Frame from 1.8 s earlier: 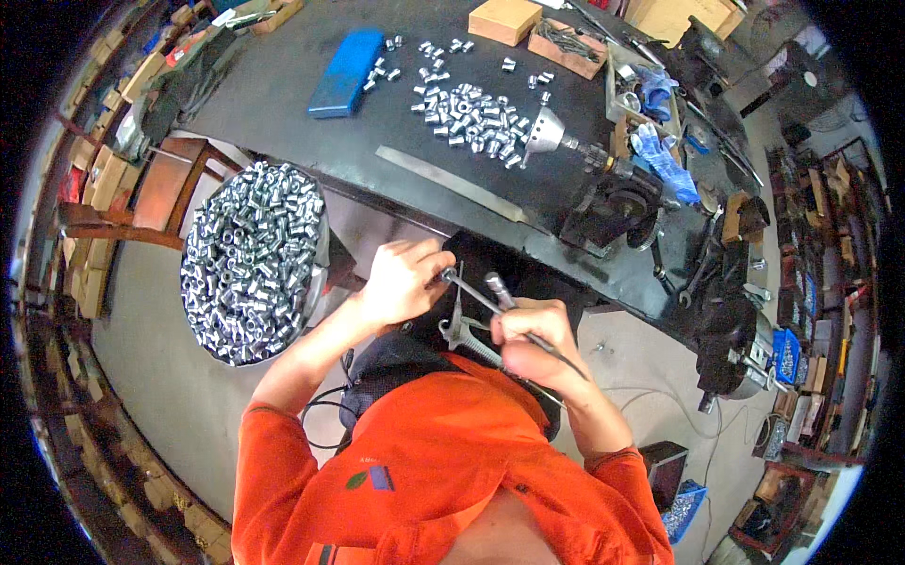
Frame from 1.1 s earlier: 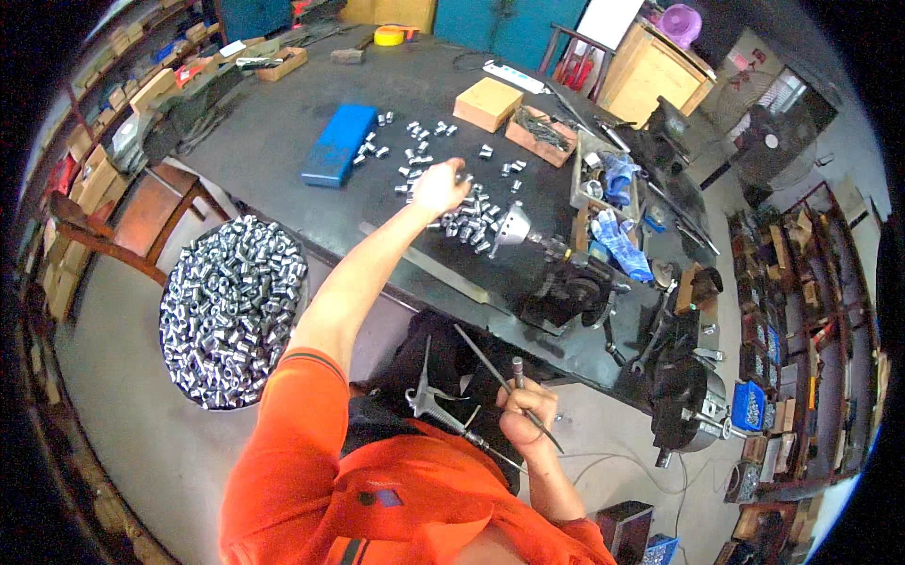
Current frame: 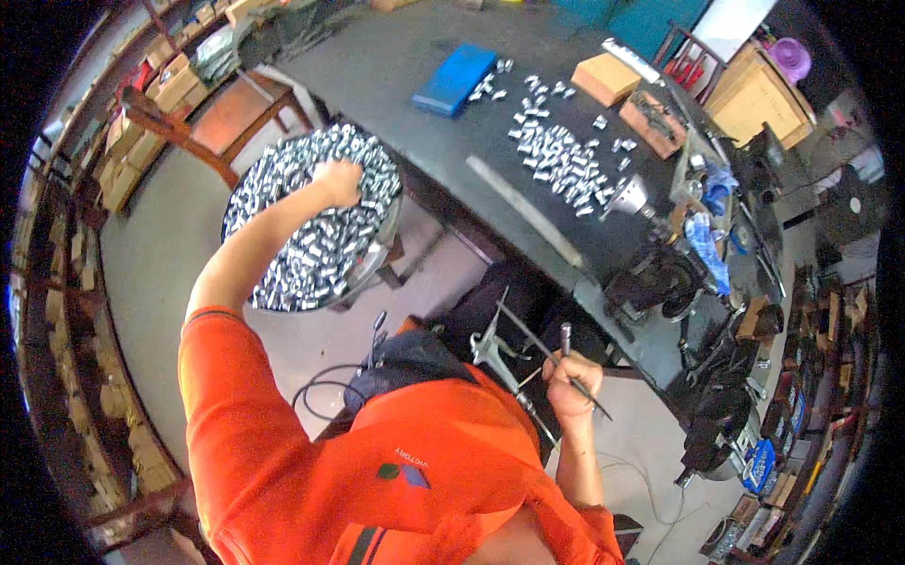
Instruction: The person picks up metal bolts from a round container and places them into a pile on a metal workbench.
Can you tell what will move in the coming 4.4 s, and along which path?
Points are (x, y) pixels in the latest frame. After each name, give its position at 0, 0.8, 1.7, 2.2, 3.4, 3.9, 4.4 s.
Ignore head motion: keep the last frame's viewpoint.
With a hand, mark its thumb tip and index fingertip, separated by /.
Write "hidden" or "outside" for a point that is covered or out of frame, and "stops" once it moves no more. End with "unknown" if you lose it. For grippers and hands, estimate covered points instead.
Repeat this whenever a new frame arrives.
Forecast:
thin round metal file: (554, 360) (552, 356) (526, 377) (510, 365) (549, 378) (544, 362) (567, 358)
cylindrical steel plug gauge: (566, 340) (561, 336) (514, 341) (495, 334) (552, 364) (529, 328) (583, 344)
small silver metal fitting: hidden hidden (483, 308) (476, 315) (467, 292) (496, 308) (578, 139)
left hand: (352, 193)/(349, 182) (331, 199)/(339, 193) (485, 287)/(492, 305) (482, 297)/(483, 311) (465, 299)/(477, 283) (495, 308)/(502, 296) (580, 156)/(577, 138)
right hand: (558, 367)/(563, 383) (555, 363)/(559, 377) (511, 391)/(531, 388) (497, 388)/(515, 381) (537, 408)/(563, 405) (523, 371)/(545, 370) (571, 367)/(575, 384)

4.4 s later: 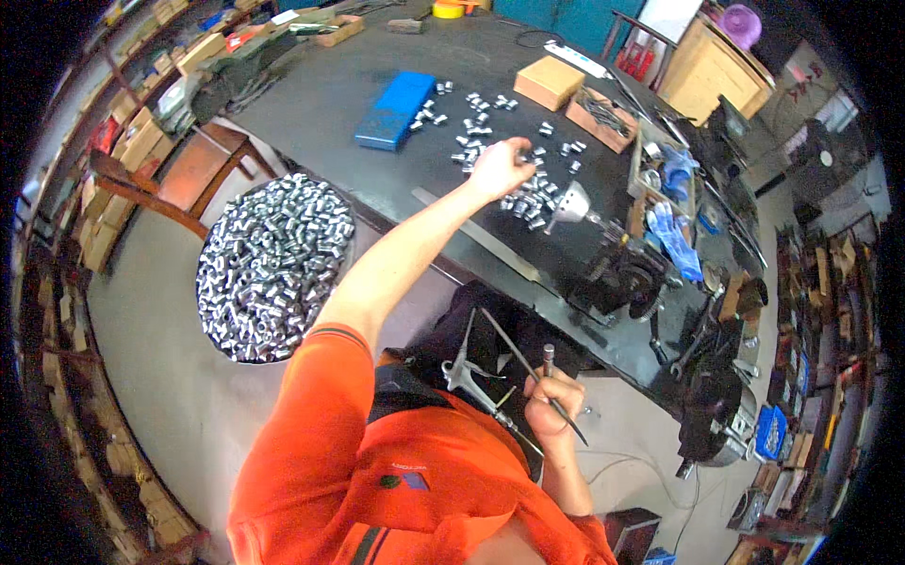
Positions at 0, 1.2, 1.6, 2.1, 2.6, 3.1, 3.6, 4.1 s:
thin round metal file: (534, 376) (517, 382) (513, 381) (501, 383) (491, 393) (486, 390) (510, 382) (514, 393)
cylindrical steel plug gauge: (549, 360) (523, 361) (517, 361) (502, 362) (474, 363) (474, 364) (503, 361) (522, 382)
small silver metal fitting: hidden hidden hidden (416, 277) (448, 334) (457, 342) (442, 316) (437, 317)
left hand: (528, 172)/(524, 153) (324, 240)/(323, 231) (334, 231)/(328, 225) (419, 265)/(425, 271) (453, 311)/(461, 335) (469, 350)/(470, 345) (451, 325)/(454, 314) (436, 324)/(445, 309)
right hand: (539, 383)/(545, 400) (514, 399)/(527, 403) (512, 397)/(526, 401) (501, 404)/(515, 404) (484, 405)/(501, 403) (473, 401)/(488, 398) (500, 407)/(523, 405) (509, 425)/(536, 420)

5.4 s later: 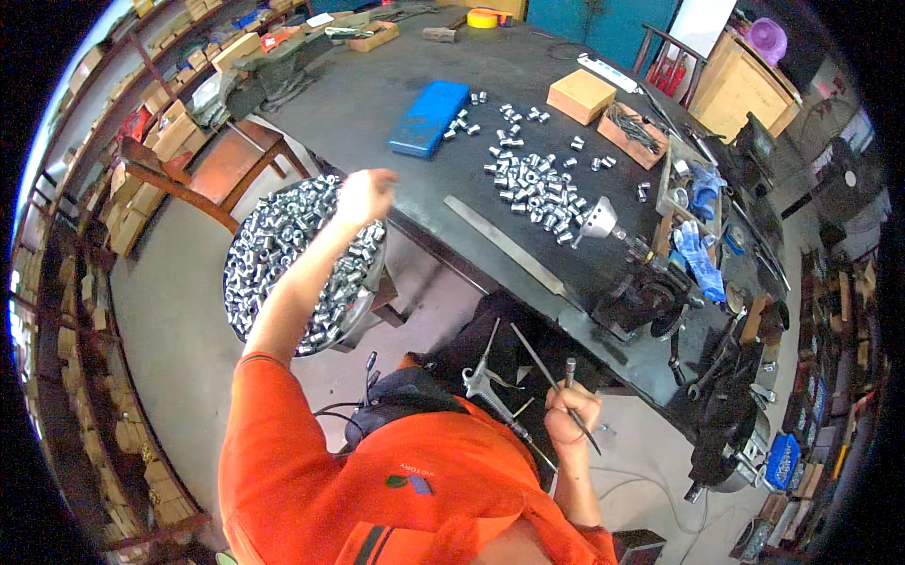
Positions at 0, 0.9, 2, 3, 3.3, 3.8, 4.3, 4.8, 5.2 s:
thin round metal file: (556, 388) (534, 388) (506, 384) (539, 397) (543, 395) (556, 387) (543, 394) (545, 392) (531, 387)
cylindrical steel plug gauge: (570, 373) (540, 370) (501, 351) (544, 384) (537, 365) (559, 382) (554, 382) (560, 378) (541, 371)
small silver metal fitting: hidden (370, 213) (490, 335) (471, 310) (479, 320) (492, 284) (538, 168) hidden hidden
left hand: (390, 192)/(396, 181) (377, 225)/(369, 213) (493, 353)/(505, 336) (469, 318)/(480, 302) (477, 328)/(488, 315) (491, 294)/(495, 282) (540, 183)/(536, 173) (410, 175)/(415, 163) (361, 212)/(352, 206)
right hand: (554, 402)/(563, 410) (527, 409)/(542, 412) (497, 397)/(507, 392) (527, 427)/(549, 426) (522, 414)/(545, 411) (546, 408)/(562, 415) (542, 415)/(554, 421) (543, 410)/(553, 417) (523, 411)/(542, 412)

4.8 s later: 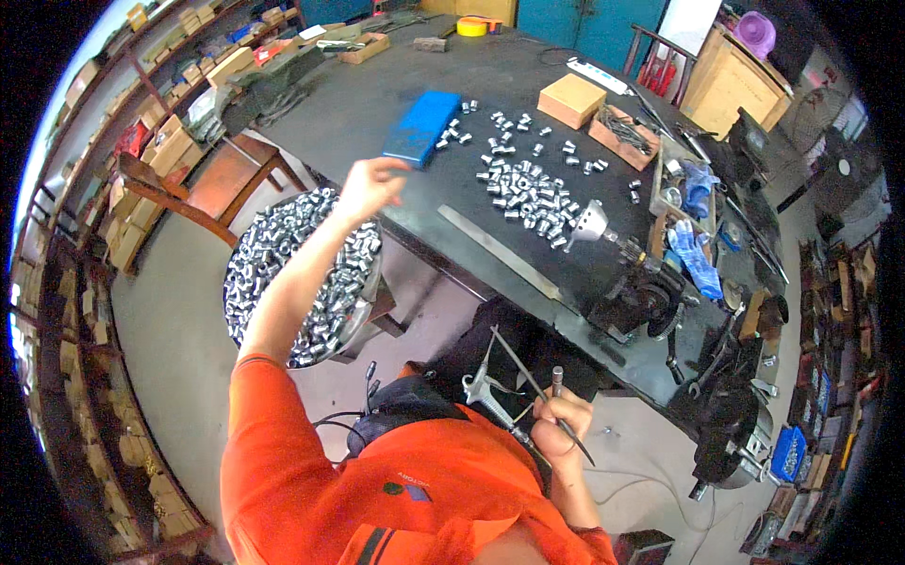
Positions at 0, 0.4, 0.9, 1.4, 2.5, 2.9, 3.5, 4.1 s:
thin round metal file: (543, 395) (528, 392) (513, 392) (507, 392) (496, 396) (528, 392) (528, 396) (531, 385)
cylindrical steel plug gauge: (557, 381) (538, 375) (512, 373) (498, 368) (492, 366) (524, 368) (532, 379) (521, 358)
small silver metal fitting: hidden hidden (414, 275) (461, 333) (477, 345) (459, 319) (459, 320) (475, 330)
left hand: (403, 186)/(408, 174) (356, 223)/(348, 218) (421, 261)/(415, 265) (460, 317)/(475, 335) (484, 360)/(491, 353) (461, 329)/(471, 317) (456, 327)/(466, 314) (473, 338)/(484, 324)
right hand: (542, 413)/(552, 420) (521, 415)/(540, 416) (509, 415)/(527, 414) (492, 411)/(510, 410) (486, 407)/(499, 403) (521, 414)/(539, 414) (523, 419)/(543, 421) (512, 398)/(533, 399)

